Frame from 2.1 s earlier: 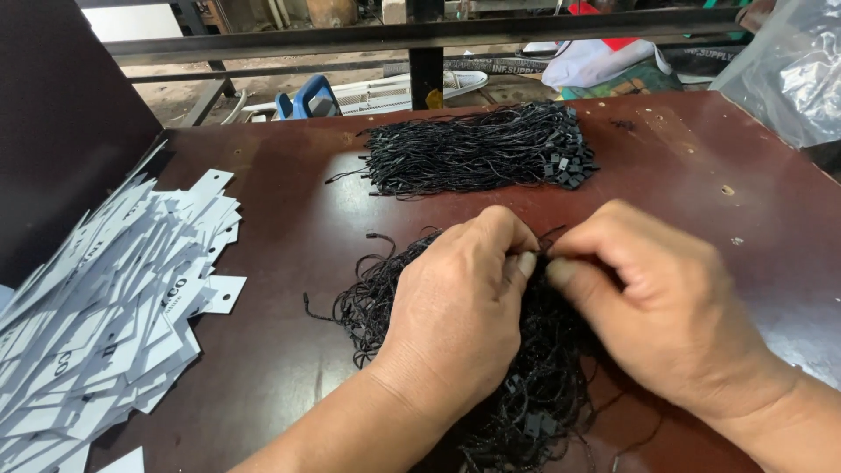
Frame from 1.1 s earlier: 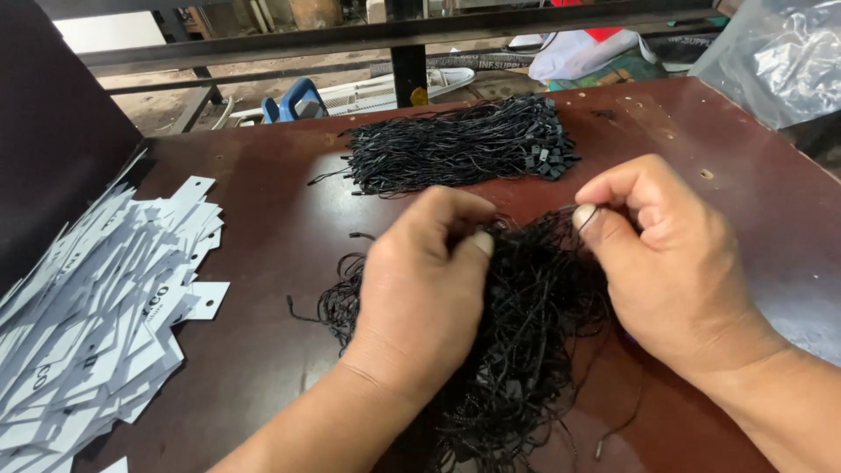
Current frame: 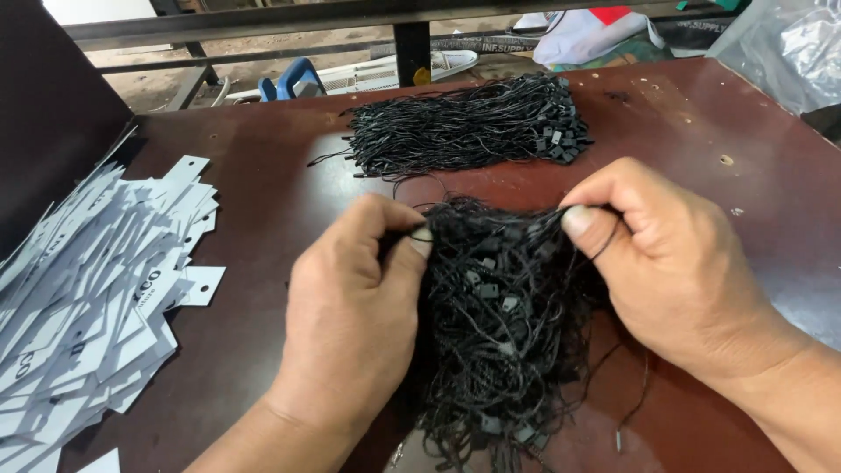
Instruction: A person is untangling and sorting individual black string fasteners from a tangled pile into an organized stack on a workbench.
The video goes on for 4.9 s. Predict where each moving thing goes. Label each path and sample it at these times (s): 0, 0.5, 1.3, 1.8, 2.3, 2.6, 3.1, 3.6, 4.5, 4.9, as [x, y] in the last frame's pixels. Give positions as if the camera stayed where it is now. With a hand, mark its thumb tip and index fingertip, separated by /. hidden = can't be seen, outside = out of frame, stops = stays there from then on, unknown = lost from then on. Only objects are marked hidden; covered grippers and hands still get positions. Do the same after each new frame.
black string fastener: hidden hidden [571, 191] [546, 196] [571, 250] [570, 235] [562, 225] [578, 218] [553, 170] [546, 166]
tangled pile of black strings: [484, 322] [499, 327] [500, 317] [519, 353] [474, 328] [477, 332] [495, 325] [510, 333] [509, 346] [509, 346]
left hand: [418, 237]/[421, 236] [492, 286]/[478, 250] [491, 289]/[468, 259] [612, 228]/[582, 167] [549, 276]/[539, 279] [562, 286]/[554, 235] [547, 291]/[484, 278] [541, 279]/[484, 240] [563, 189]/[566, 174] [550, 187]/[513, 231]
right hand: [577, 216]/[575, 215] [644, 236]/[586, 232] [583, 139]/[576, 145] [558, 171]/[548, 171] [575, 247]/[561, 223] [583, 238]/[580, 232] [582, 236]/[569, 231] [599, 201]/[582, 214] [561, 143]/[530, 128] [573, 144]/[556, 130]

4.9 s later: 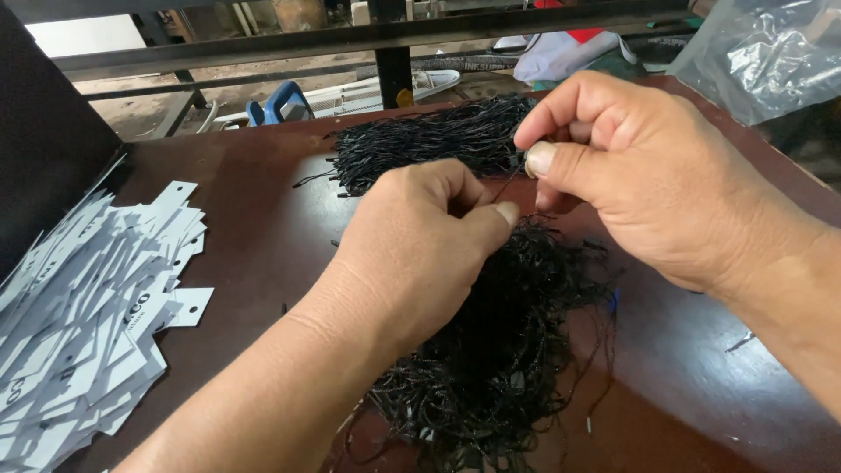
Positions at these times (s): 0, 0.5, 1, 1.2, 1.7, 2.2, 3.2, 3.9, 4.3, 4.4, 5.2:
black string fastener: [509, 181] [516, 170] [516, 174] [514, 177] [508, 194] [495, 201] [489, 219] [488, 218] [475, 202] [474, 188] [441, 117]
left hand: [512, 200]/[480, 241] [503, 180]/[470, 225] [482, 172]/[483, 185] [508, 174]/[508, 195] [446, 193]/[442, 224] [387, 199]/[380, 229] [364, 229]/[376, 240] [359, 221]/[371, 224] [352, 215]/[356, 231] [348, 206]/[352, 226] [342, 136]/[346, 149]
right hand: [534, 161]/[518, 149] [527, 149]/[532, 169] [556, 184]/[541, 175] [504, 196]/[477, 153] [577, 192]/[567, 208] [595, 194]/[594, 192] [595, 201]/[594, 182] [599, 201]/[595, 185] [598, 190]/[605, 181] [601, 171]/[607, 166] [530, 100]/[529, 100]

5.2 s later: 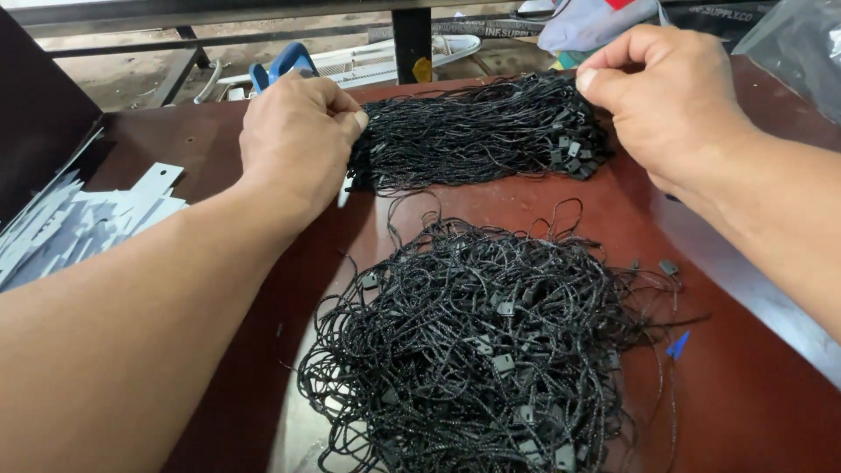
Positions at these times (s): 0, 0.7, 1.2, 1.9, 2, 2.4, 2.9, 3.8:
black string fastener: hidden hidden hidden hidden hidden hidden [523, 262] [505, 263]
left hand: [353, 116]/[358, 132] [354, 146]/[362, 117] [482, 288]/[467, 271] [452, 234]/[451, 253] [447, 237]/[468, 220] [455, 252]/[479, 244] [498, 275]/[520, 229] [472, 290]/[475, 287]
right hand: [583, 80]/[582, 80] [607, 161]/[587, 141] [574, 304]/[573, 297] [604, 280]/[600, 263] [604, 282]/[598, 267] [600, 284]/[595, 268] [548, 289]/[535, 245] [541, 267]/[511, 253]

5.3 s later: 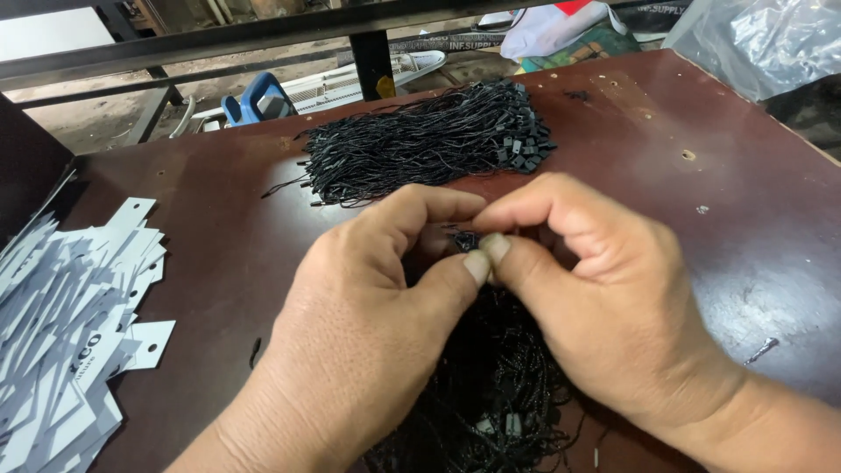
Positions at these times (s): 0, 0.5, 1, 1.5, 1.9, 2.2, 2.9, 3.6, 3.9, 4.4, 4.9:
black string fastener: [467, 242] [504, 218] [498, 179] [457, 187] [437, 203] [421, 173] [422, 131] [422, 98] [428, 106] stops
left hand: [476, 260]/[484, 219] [462, 237]/[446, 281] [432, 177]/[438, 197] [329, 201]/[349, 201] [314, 230]/[315, 261] [286, 189]/[288, 224] unknown
right hand: [489, 241]/[478, 230] [539, 201]/[541, 194] [566, 179]/[555, 194] [572, 180]/[560, 199] [571, 170]/[561, 168] [557, 133]/[555, 136] [380, 57]/[387, 71] [548, 84]/[524, 75] [536, 68]/[544, 74] [533, 67]/[541, 64] [529, 70]/[530, 71]

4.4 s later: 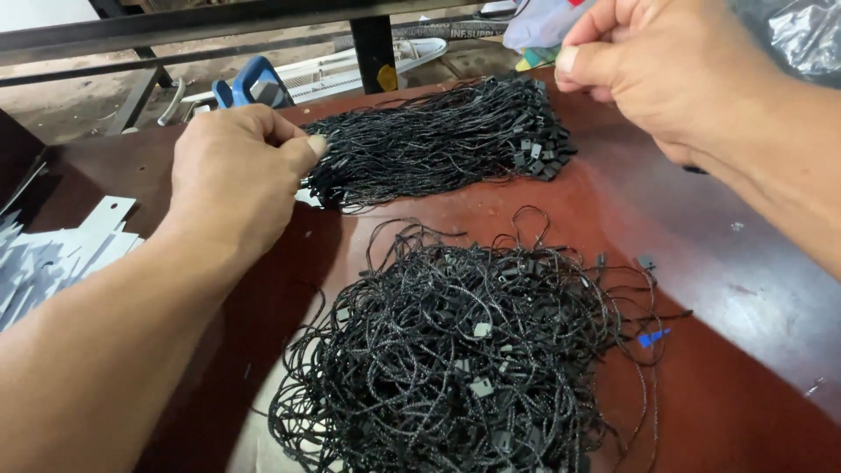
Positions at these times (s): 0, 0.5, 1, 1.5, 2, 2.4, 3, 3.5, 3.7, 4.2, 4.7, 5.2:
black string fastener: [440, 99] [439, 105] [436, 115] hidden hidden hidden hidden hidden hidden hidden hidden hidden
left hand: [318, 136]/[307, 167] [318, 145]/[318, 163] [315, 146]/[321, 157] [226, 165]/[241, 147] [344, 294]/[343, 283] [370, 300]/[359, 285] [408, 322]/[383, 285] [396, 318]/[392, 294] [392, 316]/[387, 293] [407, 337]/[401, 323] [355, 330]/[375, 308] [413, 349]/[404, 339]
right hand: [560, 59]/[571, 57] [554, 63]/[556, 64] [543, 82]/[544, 79] [609, 70]/[594, 55] [649, 212]/[630, 194] [568, 320]/[557, 291] [557, 364]/[563, 334] [586, 285]/[572, 281] [579, 302]/[573, 295] [578, 302]/[576, 309] [656, 243]/[633, 221] [550, 269]/[524, 258]

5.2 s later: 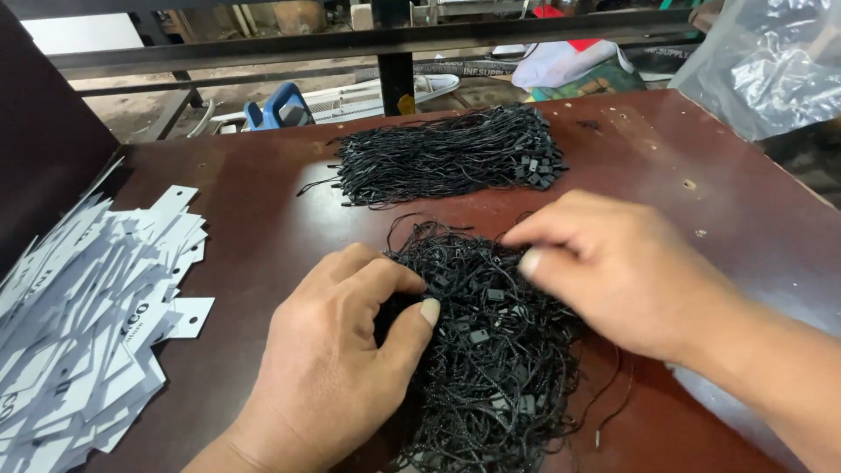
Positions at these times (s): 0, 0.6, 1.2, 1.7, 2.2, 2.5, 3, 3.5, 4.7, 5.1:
black string fastener: hidden [566, 252] [566, 257] [567, 266] [557, 266] [569, 262] [563, 262] [572, 264] [581, 248] [588, 226]
left hand: [427, 303]/[419, 299] [408, 299]/[417, 296] [408, 298]/[417, 293] [409, 299]/[417, 294] [409, 299]/[417, 295] [407, 300]/[418, 296] [408, 300]/[417, 295] [406, 298]/[416, 294] [564, 252]/[550, 274] [635, 247]/[615, 250]
right hand: [538, 252]/[518, 246] [593, 247]/[586, 245] [598, 254]/[587, 255] [596, 267]/[580, 263] [581, 271]/[580, 272] [596, 262]/[570, 257] [579, 270]/[596, 270] [596, 259]/[584, 259] [597, 248]/[575, 236] [599, 195]/[576, 199]

